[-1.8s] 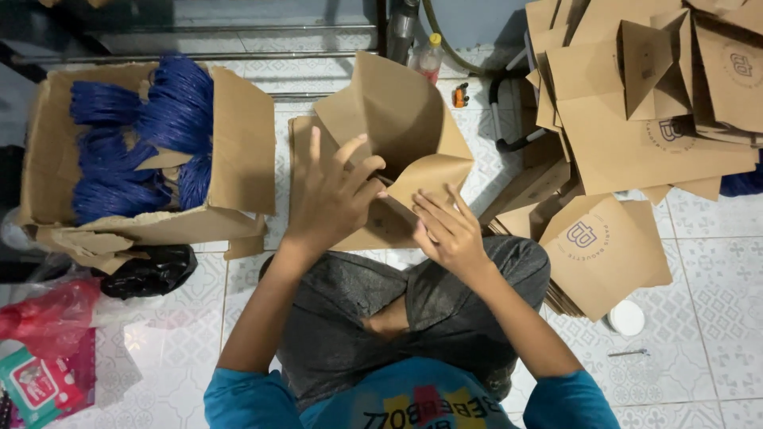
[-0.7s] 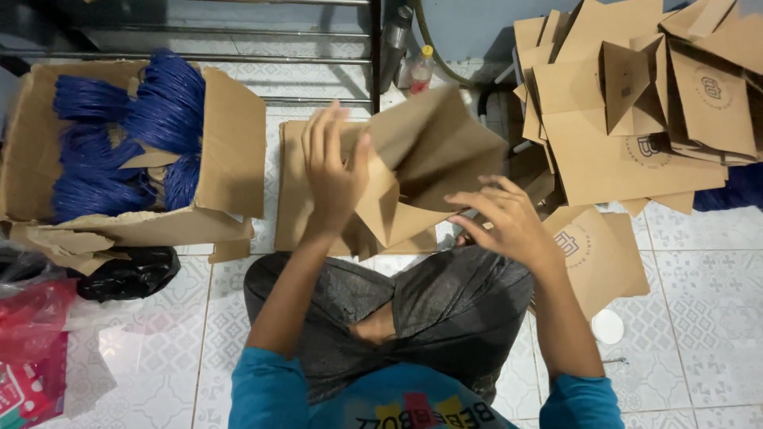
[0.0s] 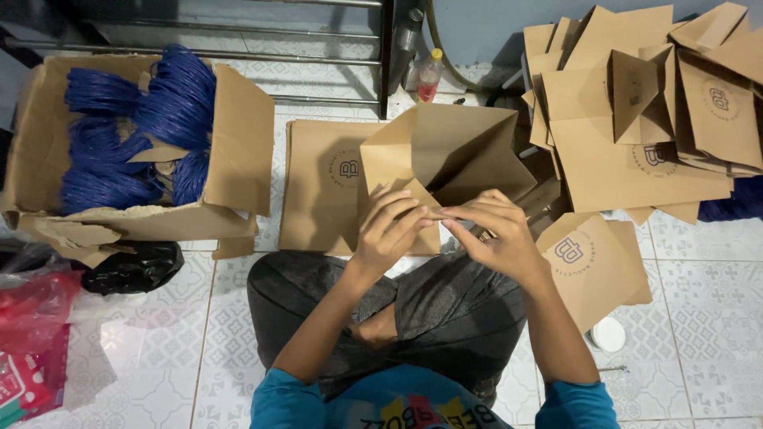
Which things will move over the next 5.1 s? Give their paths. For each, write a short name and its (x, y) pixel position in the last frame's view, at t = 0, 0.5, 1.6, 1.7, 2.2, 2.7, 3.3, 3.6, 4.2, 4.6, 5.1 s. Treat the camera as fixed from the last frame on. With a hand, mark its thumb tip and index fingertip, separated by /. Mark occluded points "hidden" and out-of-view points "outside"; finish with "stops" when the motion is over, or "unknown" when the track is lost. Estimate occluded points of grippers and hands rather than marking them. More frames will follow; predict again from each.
brown paper bag with logo: (444, 164) (439, 159) (423, 176) (426, 175) (413, 181) (393, 188) (396, 182) (395, 183) (397, 179) stops
left hand: (433, 219)/(429, 208) (395, 213)/(399, 211) (436, 222)/(423, 210) (427, 218)/(411, 210) (397, 223)/(380, 209) (377, 206)/(369, 186) (394, 239)/(389, 224) (400, 241)/(392, 232) (418, 241)/(409, 240) (416, 241)/(406, 236) (403, 244)/(400, 240)
right hand: (443, 221)/(438, 214) (458, 212)/(461, 209) (450, 223)/(446, 208) (450, 221)/(447, 216) (424, 243)/(423, 234) (429, 216)/(427, 188) (431, 238)/(432, 229) (424, 240)/(425, 231) (426, 244)/(427, 238) (435, 238)/(433, 231) (410, 244)/(406, 237)

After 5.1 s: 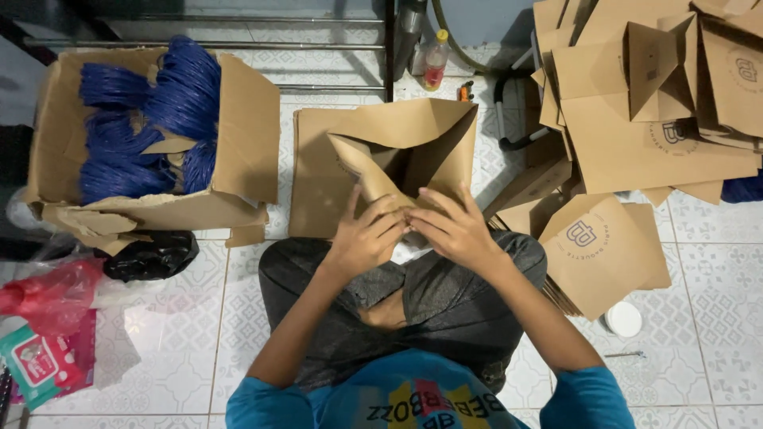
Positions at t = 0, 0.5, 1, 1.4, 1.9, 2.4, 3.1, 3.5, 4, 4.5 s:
brown paper bag with logo: (405, 162) (403, 168) (415, 159) (418, 156) (415, 149) (428, 151) (432, 157) (472, 149) (457, 145) (468, 160)
left hand: (408, 228)/(405, 224) (375, 190)/(368, 168) (391, 208)/(394, 199) (391, 206)/(394, 201) (386, 204)/(385, 212) (421, 217)/(378, 170) (366, 137)/(358, 125) (462, 213)/(463, 191) (452, 208)/(457, 210) (436, 238)/(395, 166)
right hand: (415, 228)/(412, 221) (431, 221)/(433, 210) (392, 214)/(394, 206) (391, 207)/(389, 203) (407, 217)/(404, 213) (444, 227)/(442, 215) (482, 224)/(486, 215) (474, 215)/(482, 200) (476, 212)/(476, 210) (524, 215)/(520, 216)

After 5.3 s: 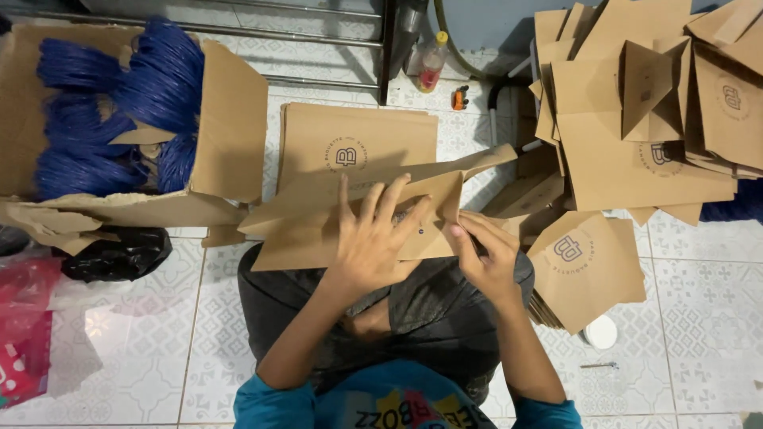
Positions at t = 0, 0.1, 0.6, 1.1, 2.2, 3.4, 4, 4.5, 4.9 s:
brown paper bag with logo: (370, 214) (365, 218) (361, 221) (399, 237) (414, 130) (377, 196) (364, 226) (369, 230) (375, 221)
left hand: (419, 246)/(432, 198) (419, 249)/(431, 201) (412, 251)/(422, 206) (421, 236)/(434, 219) (402, 280)/(417, 227) (411, 245)/(405, 191) (417, 260)/(415, 196) (403, 230)/(418, 209) (403, 223)/(419, 212)
right hand: (451, 224)/(452, 219) (450, 225)/(452, 220) (433, 255)/(448, 230) (436, 235)/(441, 215) (522, 154)/(496, 161) (431, 213)/(433, 199) (429, 229)/(431, 224) (420, 242)/(428, 212) (429, 235)/(421, 228)

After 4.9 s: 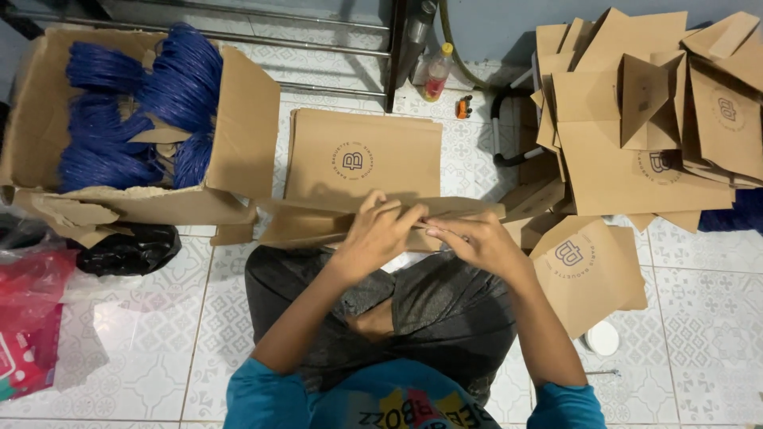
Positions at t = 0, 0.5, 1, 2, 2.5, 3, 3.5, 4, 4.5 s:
brown paper bag with logo: (381, 223) (397, 120) (381, 181) (350, 165) (363, 174) (373, 188) stops
left hand: (408, 225)/(423, 214) (380, 188)/(361, 164) (356, 226)/(359, 214) (327, 215)/(313, 192) (350, 235)/(350, 210) (340, 237)/(347, 221) (350, 210)/(350, 204) (371, 218)/(359, 205) (351, 209)/(349, 195)
right hand: (433, 236)/(426, 229) (467, 174)/(475, 161) (397, 238)/(404, 208) (377, 219)/(372, 200) (403, 237)/(387, 199) (402, 229)/(390, 218) (392, 217)/(387, 195) (372, 208)/(381, 178) (391, 206)/(388, 200)

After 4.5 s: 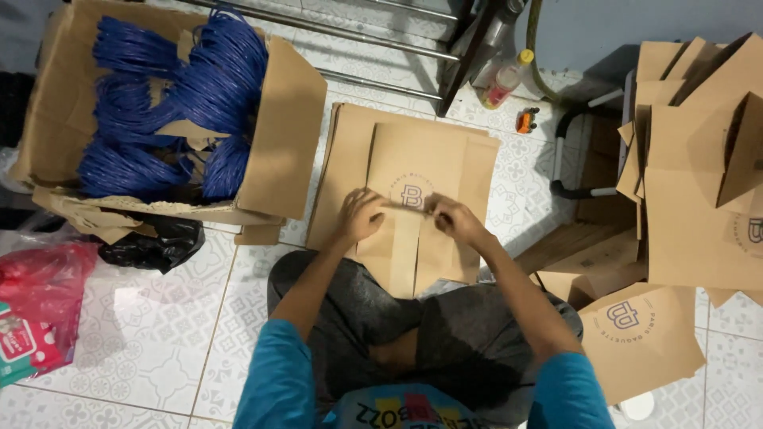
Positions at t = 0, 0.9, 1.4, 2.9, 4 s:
brown paper bag with logo: (412, 203) (411, 205) (410, 207) (415, 183) (442, 189)
left hand: (383, 215)/(384, 199) (383, 226)/(383, 222) (389, 266)/(393, 239) (373, 240)/(391, 229) (407, 224)/(385, 200)
right hand: (428, 220)/(426, 213) (435, 230)/(433, 218) (413, 281)/(418, 240) (419, 255)/(426, 207) (467, 260)/(489, 236)

